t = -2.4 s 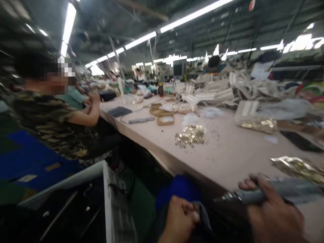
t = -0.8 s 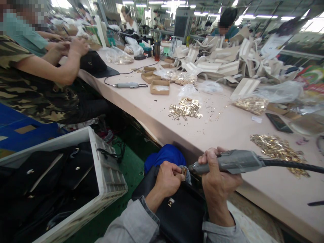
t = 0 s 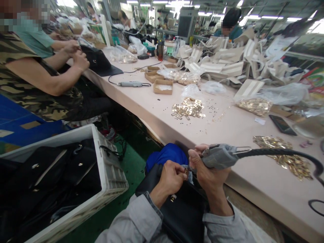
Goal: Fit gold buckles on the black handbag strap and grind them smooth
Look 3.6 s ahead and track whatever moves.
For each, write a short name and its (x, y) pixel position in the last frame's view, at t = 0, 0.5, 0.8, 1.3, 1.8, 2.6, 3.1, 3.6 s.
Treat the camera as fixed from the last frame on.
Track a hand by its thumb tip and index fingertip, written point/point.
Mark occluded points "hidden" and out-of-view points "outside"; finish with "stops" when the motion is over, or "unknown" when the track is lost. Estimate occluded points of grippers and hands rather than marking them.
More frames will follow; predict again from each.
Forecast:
gray corded electric screwdriver: (214, 158) (200, 155) (206, 150) (211, 155) (216, 161) (217, 173) (263, 172) (261, 165)
black handbag: (179, 206) (179, 209) (178, 210) (178, 212) (179, 213) (178, 215) (179, 215) (180, 209)
gold buckle: (185, 171) (184, 172) (185, 175) (186, 179) (187, 178) (186, 178) (186, 178) (186, 173)
left hand: (185, 178)/(188, 179) (184, 180)/(188, 181) (184, 182)/(188, 181) (184, 184)/(189, 182) (189, 183)/(189, 185) (186, 183)/(186, 186) (188, 185)/(189, 180) (185, 181)/(187, 177)
right hand: (190, 153)/(198, 149) (180, 158)/(185, 152) (188, 145)/(191, 148) (192, 148)/(194, 150) (197, 153)/(199, 156) (190, 174)/(195, 173) (238, 160)/(245, 160) (246, 154)/(249, 155)

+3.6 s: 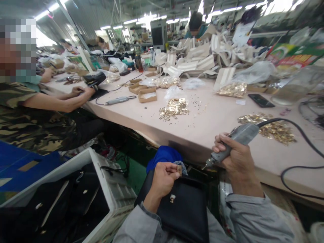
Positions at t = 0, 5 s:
gray corded electric screwdriver: (233, 143) (220, 112)
black handbag: (179, 206) (165, 172)
left hand: (179, 178)/(181, 174) (178, 166)/(176, 167)
right hand: (219, 138)/(224, 138) (216, 108)/(220, 106)

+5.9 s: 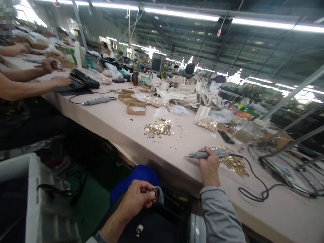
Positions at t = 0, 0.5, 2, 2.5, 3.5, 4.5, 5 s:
gray corded electric screwdriver: (209, 155) (207, 156) (208, 157) (208, 157) (202, 186) (191, 188) (178, 191)
black handbag: (149, 226) (149, 225) (152, 224) (151, 225) outside stops
left hand: (156, 194)/(156, 195) (155, 194)/(155, 195) (155, 197)/(153, 197) (155, 197)/(154, 198) (159, 195)/(158, 198) (157, 196)/(157, 198) (157, 200)/(159, 203)
right hand: (204, 148)/(210, 149) (204, 150)/(209, 151) (206, 151)/(210, 153) (205, 150)/(210, 153) (192, 183)/(198, 174) (177, 184)/(184, 176) unknown

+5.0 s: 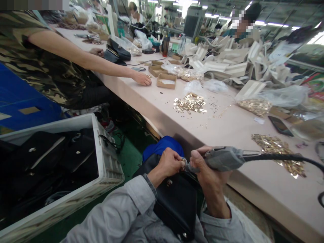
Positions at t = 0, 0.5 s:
gray corded electric screwdriver: (212, 161) (197, 160)
left hand: (183, 164)/(185, 167) (184, 162)/(176, 166)

